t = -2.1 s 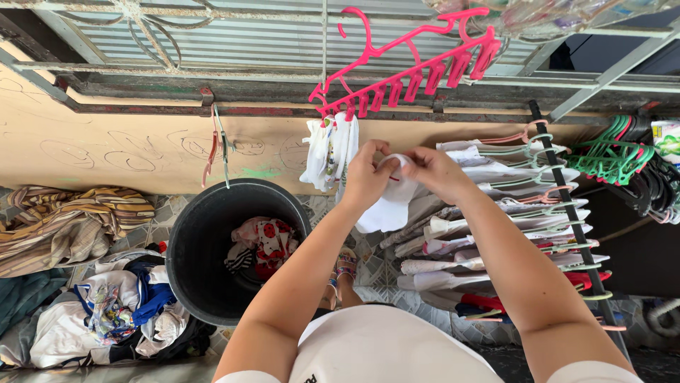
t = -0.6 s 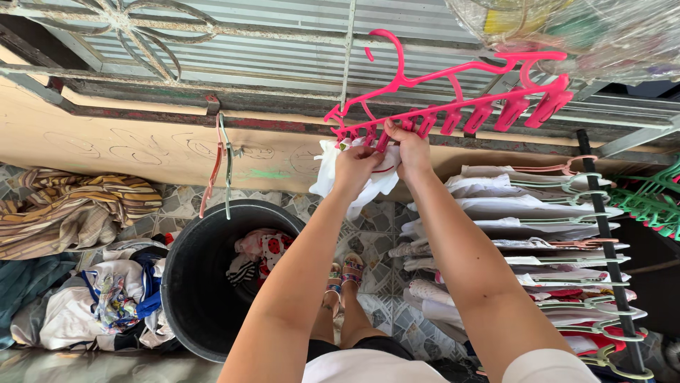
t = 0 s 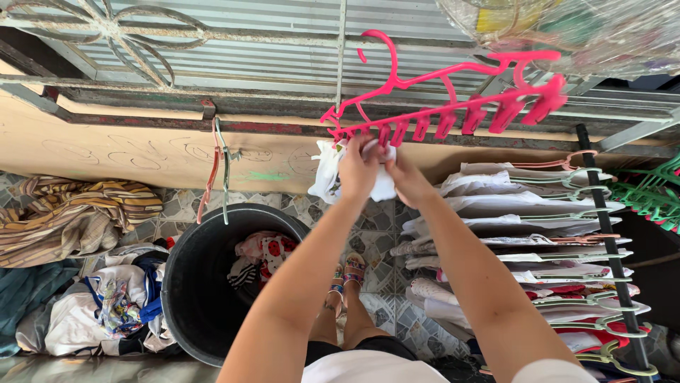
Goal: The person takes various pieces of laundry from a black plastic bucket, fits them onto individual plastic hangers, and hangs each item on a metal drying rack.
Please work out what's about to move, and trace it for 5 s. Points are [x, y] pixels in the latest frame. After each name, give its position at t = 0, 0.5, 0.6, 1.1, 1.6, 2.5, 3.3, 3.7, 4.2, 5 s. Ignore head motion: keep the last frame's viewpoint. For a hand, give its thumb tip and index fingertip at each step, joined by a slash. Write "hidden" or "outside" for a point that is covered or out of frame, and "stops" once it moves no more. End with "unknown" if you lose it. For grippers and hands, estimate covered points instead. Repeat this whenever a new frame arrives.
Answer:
small white garment with red mark: [381, 179] [390, 184] [386, 178] [380, 175] [380, 161] stops
white underwear with red ladybug print: [275, 253] [275, 253] [275, 253] [275, 253] [285, 260] [285, 279] [362, 261] [433, 338] [429, 228] [447, 235]
left hand: [376, 147]/[373, 142] [371, 202]/[358, 196] [365, 208]/[357, 209] [372, 285]/[370, 278] [275, 280]/[275, 272] [268, 262]/[277, 260] [365, 277]/[378, 252] [412, 375]/[453, 336] [394, 271]/[401, 255] [394, 274]/[424, 226]
right hand: [391, 160]/[379, 151] [425, 190]/[431, 187] [434, 182]/[440, 180] [405, 233]/[406, 232] [304, 277]/[297, 269] [294, 278]/[293, 257] [330, 273]/[311, 260] [483, 373]/[439, 354] [478, 301]/[479, 268] [465, 281]/[475, 263]

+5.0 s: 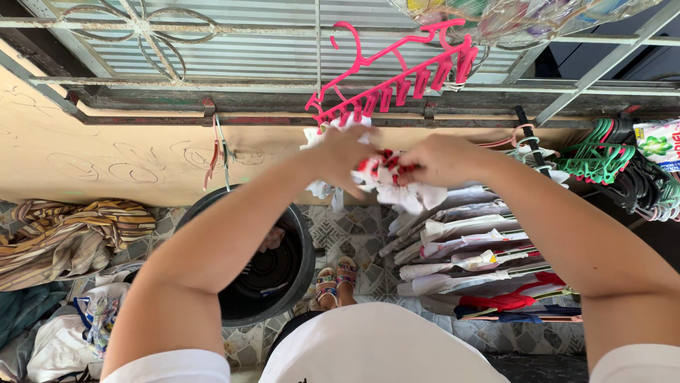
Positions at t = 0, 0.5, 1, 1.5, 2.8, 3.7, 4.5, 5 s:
white underwear with red ladybug print: [402, 179] [369, 214] [365, 235] [369, 239] [351, 217] [371, 131] [365, 127] [357, 127]
pink plastic clip hanger: [393, 72] [393, 72] [393, 72] [393, 72] [393, 72] [389, 62] [388, 58] [387, 65]
left hand: [358, 194]/[377, 158] [378, 179]/[385, 167] [362, 204]/[380, 201] [379, 227]/[386, 217] [375, 186]/[377, 180] [366, 128]/[367, 132] [368, 132]/[366, 139] [362, 130]/[363, 135]
right hand: [405, 187]/[414, 178] [432, 149]/[432, 139] [381, 208]/[361, 213] [362, 246]/[349, 236] [380, 188]/[373, 159] [362, 99]/[362, 100] [353, 100]/[361, 98] [367, 98]/[365, 99]

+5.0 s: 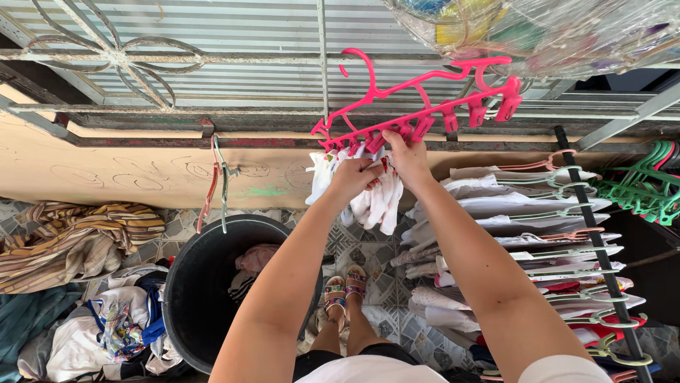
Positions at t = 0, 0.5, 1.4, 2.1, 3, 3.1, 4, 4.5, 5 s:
white underwear with red ladybug print: [378, 194] [367, 187] [402, 219] [394, 220] [382, 174] stops
pink checked underwear: [256, 257] [256, 257] [256, 257] [256, 257] [256, 257] [256, 257] [277, 258] [263, 284] [352, 257]
left hand: [381, 169]/[382, 173] [369, 138]/[367, 141] [387, 219]/[385, 224] [377, 251]/[383, 248] [339, 277]/[350, 274] [297, 260]/[303, 261] [293, 258]/[291, 259] [253, 262]/[267, 248] [324, 256]/[335, 209]
right hand: [389, 132]/[386, 132] [388, 133]/[387, 132] [427, 223]/[415, 220] [426, 228]/[427, 230] [418, 277]/[423, 282] [379, 265]/[381, 258] [287, 283]/[284, 268] [265, 253]/[264, 237] [365, 235]/[357, 217]

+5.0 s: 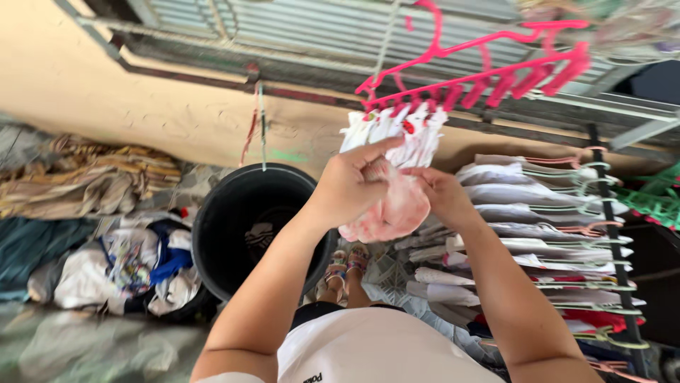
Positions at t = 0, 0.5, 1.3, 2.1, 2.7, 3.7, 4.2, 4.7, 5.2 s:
pink checked underwear: [389, 206] [422, 214] [497, 247] [485, 221] [492, 217] [452, 147] [445, 137] [485, 163] [447, 167]
pink plastic clip hanger: [474, 66] [474, 66] [474, 66] [474, 66] [474, 66] [473, 70] [466, 72] [455, 75] [455, 75]
left hand: [380, 184]/[399, 141] [418, 206]/[420, 175] [428, 257]/[456, 244] [427, 152]/[423, 154] [493, 172]/[485, 161] [458, 124]/[448, 127] [455, 93]/[445, 94] [448, 119]/[443, 130] [404, 199]/[392, 196]
right hand: [407, 185]/[400, 169] [432, 221]/[422, 207] [622, 207]/[546, 193] [557, 198]/[552, 197] [492, 160]/[494, 147] [472, 79]/[469, 82] [471, 88]/[463, 85] [523, 170]/[491, 166] [477, 192]/[479, 194]

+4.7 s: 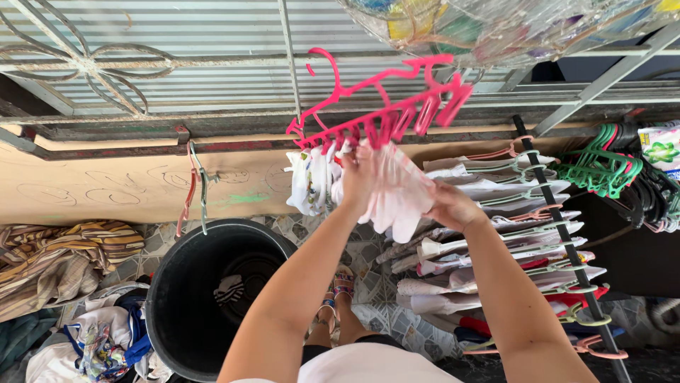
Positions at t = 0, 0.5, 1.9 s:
pink checked underwear: [395, 189] [372, 195] [315, 180]
black plastic bucket: [225, 300] [225, 300] [259, 268]
left hand: [363, 149]/[363, 159] [349, 230]/[339, 229] [191, 328]/[185, 313]
right hand: [438, 183]/[414, 183] [419, 203]/[422, 203] [250, 288]/[240, 281]

